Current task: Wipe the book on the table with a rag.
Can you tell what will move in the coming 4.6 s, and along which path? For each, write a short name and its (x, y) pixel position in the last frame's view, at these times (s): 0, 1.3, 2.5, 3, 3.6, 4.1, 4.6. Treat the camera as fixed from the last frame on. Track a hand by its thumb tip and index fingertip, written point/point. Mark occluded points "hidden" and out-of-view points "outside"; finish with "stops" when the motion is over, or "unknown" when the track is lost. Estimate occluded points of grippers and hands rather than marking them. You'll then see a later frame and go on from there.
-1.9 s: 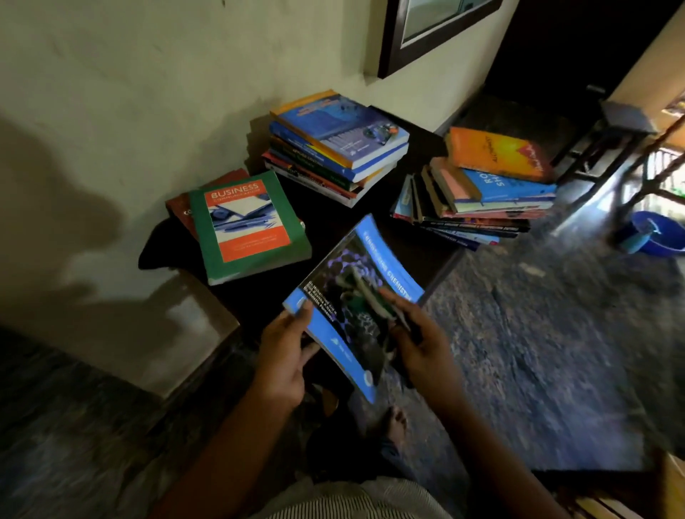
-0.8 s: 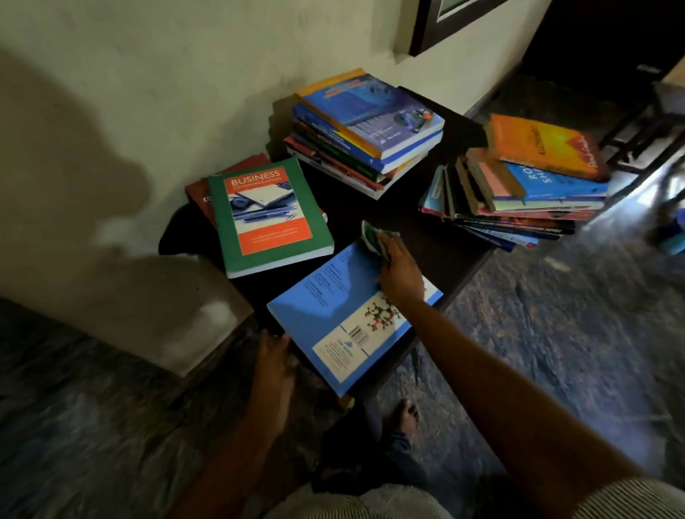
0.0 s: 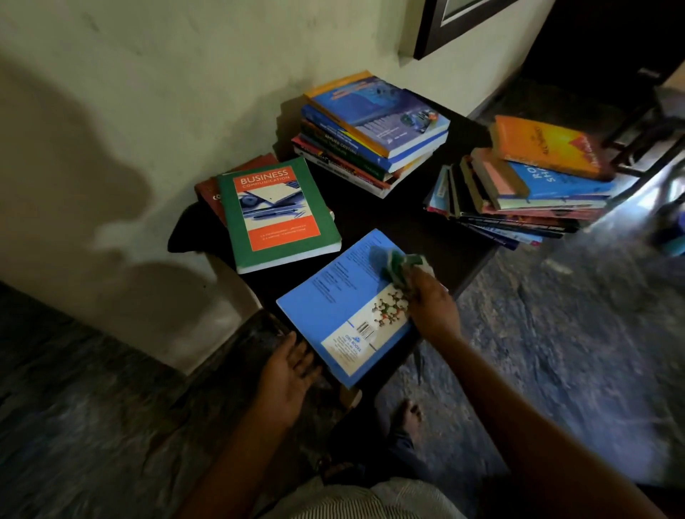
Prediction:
green and white rag: (405, 268) (377, 199) (460, 187) (443, 204) (399, 249) (317, 336) (427, 275)
blue and black Engineering Chemistry book: (355, 306) (283, 218) stops
blue-purple engineering book with orange back: (375, 111) (375, 111) (383, 116) (377, 195) (383, 326) (386, 325) (379, 322)
left hand: (297, 335)/(305, 331) (296, 270)/(320, 245) (378, 157)/(377, 170) (354, 237)/(346, 240) (310, 353)/(324, 354) (285, 347)/(323, 348) (315, 352)/(330, 355)
right hand: (417, 295)/(411, 259) (390, 219)/(384, 185) (467, 206)/(469, 175) (453, 224)/(456, 186) (410, 270)/(402, 240) (336, 387)/(317, 362) (433, 308)/(425, 289)

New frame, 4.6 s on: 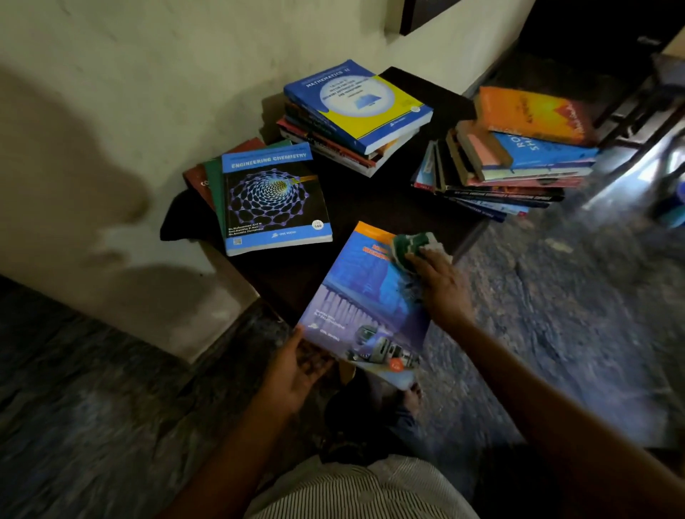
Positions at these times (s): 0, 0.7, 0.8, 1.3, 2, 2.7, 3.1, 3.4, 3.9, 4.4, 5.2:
green and white rag: (414, 249) (398, 266) (419, 227) (427, 298) (378, 210) (404, 231) (351, 302) (383, 288) (352, 158) (362, 186) (425, 160)
blue-purple engineering book with orange back: (369, 297) (390, 254) (403, 208) (365, 270) (370, 289) (369, 283) (370, 278) (376, 280) (274, 162) (269, 198) (273, 199)
blue and yellow Mathematics II book: (358, 103) (358, 103) (358, 103) (358, 103) (358, 103) (358, 103) (358, 103) (358, 103) (358, 103) (358, 103) (366, 90)
left hand: (307, 327)/(322, 330) (351, 256)/(341, 254) (365, 222)/(352, 219) (359, 324)/(380, 315) (278, 283)/(282, 281) (309, 267)/(296, 289) (314, 276)/(296, 264) (329, 272)/(323, 264) (230, 124)/(213, 143) (307, 244)/(315, 201) (367, 128)/(368, 136)
right hand: (421, 281)/(414, 264) (429, 301)/(414, 256) (447, 276)/(433, 225) (440, 324)/(434, 289) (383, 237)/(374, 213) (419, 264)/(411, 230) (356, 335)/(349, 314) (407, 310)/(387, 280) (383, 184)/(359, 140) (387, 207)/(370, 172) (441, 181)/(435, 143)

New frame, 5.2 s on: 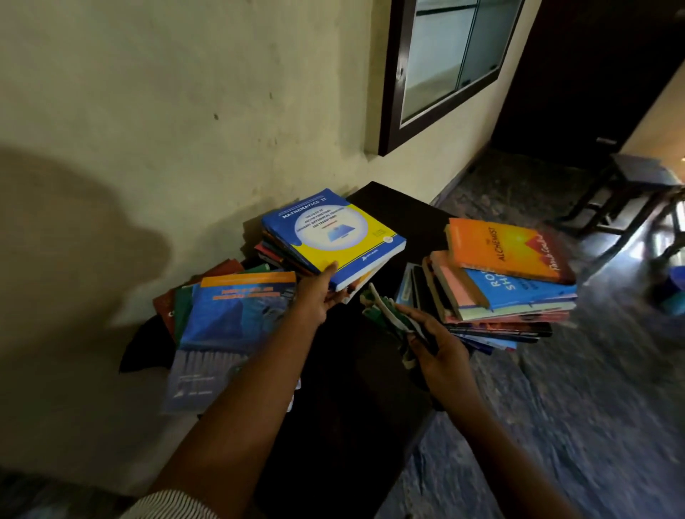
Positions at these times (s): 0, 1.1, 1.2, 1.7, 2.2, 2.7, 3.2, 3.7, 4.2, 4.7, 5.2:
green and white rag: (391, 318) (337, 372) (338, 341) (288, 498) (377, 372) outside (414, 435) (397, 477) (373, 360) (315, 428) (416, 407)
blue and yellow Mathematics II book: (333, 234) (343, 470) (341, 471) (336, 479) (343, 464) (346, 470) (343, 342) (350, 484) (363, 474) (363, 464) (357, 469)
left hand: (336, 265)/(338, 273) (289, 508)/(297, 504) (280, 503)/(295, 501) (258, 497)/(294, 506) (270, 501)/(292, 499) (315, 505)/(301, 498) (294, 399)/(294, 376) outside (289, 454)/(279, 420) (287, 401)/(294, 419) (274, 412)/(295, 432)
right hand: (411, 338)/(398, 305) (366, 388)/(339, 352) (363, 375)/(346, 332) outside/(293, 507) (399, 415)/(382, 379) outside (434, 466)/(423, 432) (423, 500)/(399, 463) (395, 394)/(384, 353) (317, 486)/(308, 454) (420, 456)/(414, 418)

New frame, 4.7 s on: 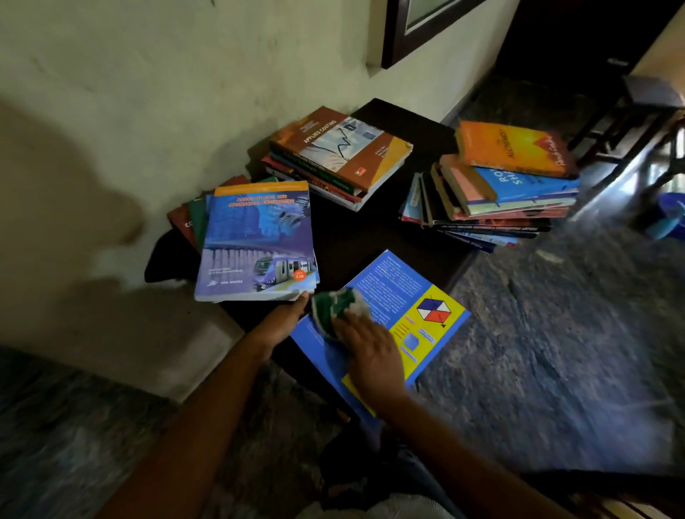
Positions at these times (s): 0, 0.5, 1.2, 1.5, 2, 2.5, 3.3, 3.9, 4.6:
green and white rag: (337, 308) (425, 292) (381, 296) (319, 209) (322, 221) (346, 232) (426, 205) (426, 204) (402, 211)
blue and yellow Mathematics II book: (381, 332) (377, 334) (376, 301) (254, 177) (235, 227) (240, 218) stops
brown Applied Costing book: (340, 147) (340, 147) (340, 147) (340, 147) (340, 147) (340, 147) (349, 137) (351, 139) (361, 213)
left hand: (310, 287)/(315, 308) (299, 296)/(318, 314) (316, 275)/(320, 259) (194, 164)/(190, 153) (264, 289)/(280, 267) (285, 290)/(288, 254) (363, 172)/(362, 185) (371, 178)/(372, 188) (322, 263)/(323, 245)
right hand: (341, 351)/(332, 329) (428, 330)/(423, 302) (410, 324)/(388, 294) (362, 239)/(333, 194) (355, 246)/(334, 208) (376, 253)/(359, 220) (446, 227)/(436, 197) (445, 225)/(438, 193) (427, 236)/(420, 203)

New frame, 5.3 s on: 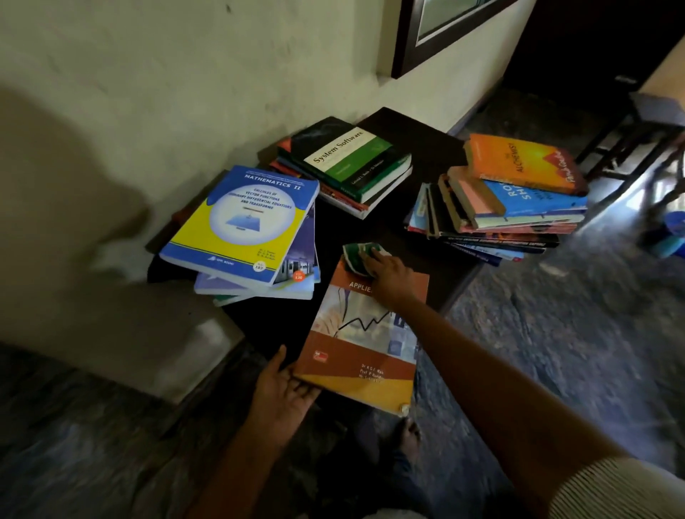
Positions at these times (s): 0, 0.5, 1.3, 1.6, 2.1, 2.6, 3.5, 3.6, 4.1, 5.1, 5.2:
green and white rag: (363, 257) (308, 375) (356, 403) (394, 314) (416, 358) (394, 277) (412, 289) (388, 313) (383, 351) (375, 259) (396, 254)
brown Applied Costing book: (364, 332) (358, 329) (362, 331) (372, 285) (368, 325) (365, 332) (366, 334) (368, 333) (371, 314) (256, 222) (255, 223)
left hand: (289, 348)/(311, 356) (286, 351)/(311, 358) (318, 373)/(314, 361) (333, 305)/(328, 293) (365, 396)/(383, 386) (314, 340)/(306, 322) (305, 323)/(310, 331) (308, 328)/(309, 330) (322, 310)/(310, 303) (320, 262)/(321, 239) (342, 234)/(339, 217)
right hand: (373, 279)/(364, 250) (337, 381)/(320, 357) (392, 428)/(361, 402) (424, 344)/(399, 309) (440, 383)/(419, 350) (416, 299)/(403, 263) (419, 318)/(409, 291) (398, 338)/(391, 316) (412, 372)/(388, 338) (405, 280)/(387, 249) (421, 275)/(404, 244)

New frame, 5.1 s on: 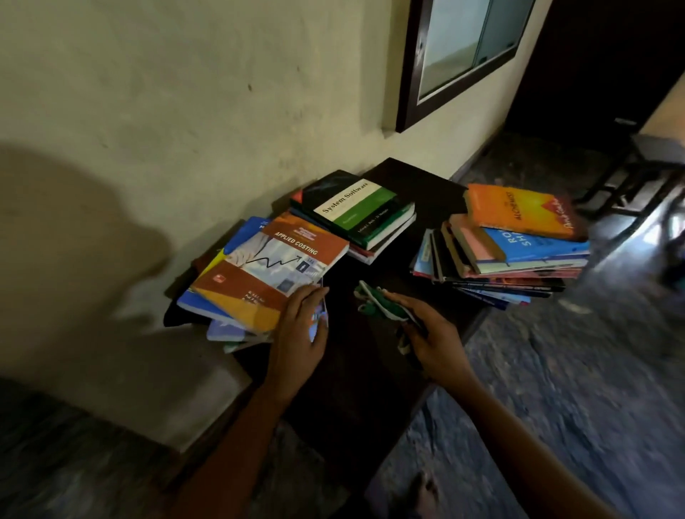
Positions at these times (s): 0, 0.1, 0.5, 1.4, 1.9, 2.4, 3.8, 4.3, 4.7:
green and white rag: (382, 305) (403, 300) (441, 280) (452, 237) (403, 261) (349, 312) (354, 376) (381, 385) (394, 425)
green and black System Software book: (352, 205) (352, 205) (356, 203) (366, 170) (386, 247) (366, 363) (373, 388) (375, 386) (379, 386)
left hand: (330, 308)/(330, 286) (351, 281)/(348, 264) (358, 238)/(365, 248) (367, 192)/(370, 192) (345, 301)/(352, 289) (319, 396)/(318, 398) (303, 405)/(325, 416) (306, 407)/(323, 412) (330, 412)/(325, 405)
right hand: (413, 325)/(393, 296) (428, 321)/(409, 290) (465, 300)/(445, 269) (471, 255)/(457, 219) (441, 285)/(415, 242) (380, 332)/(350, 304) (400, 383)/(372, 344) (400, 422)/(380, 384) (415, 444)/(394, 406)

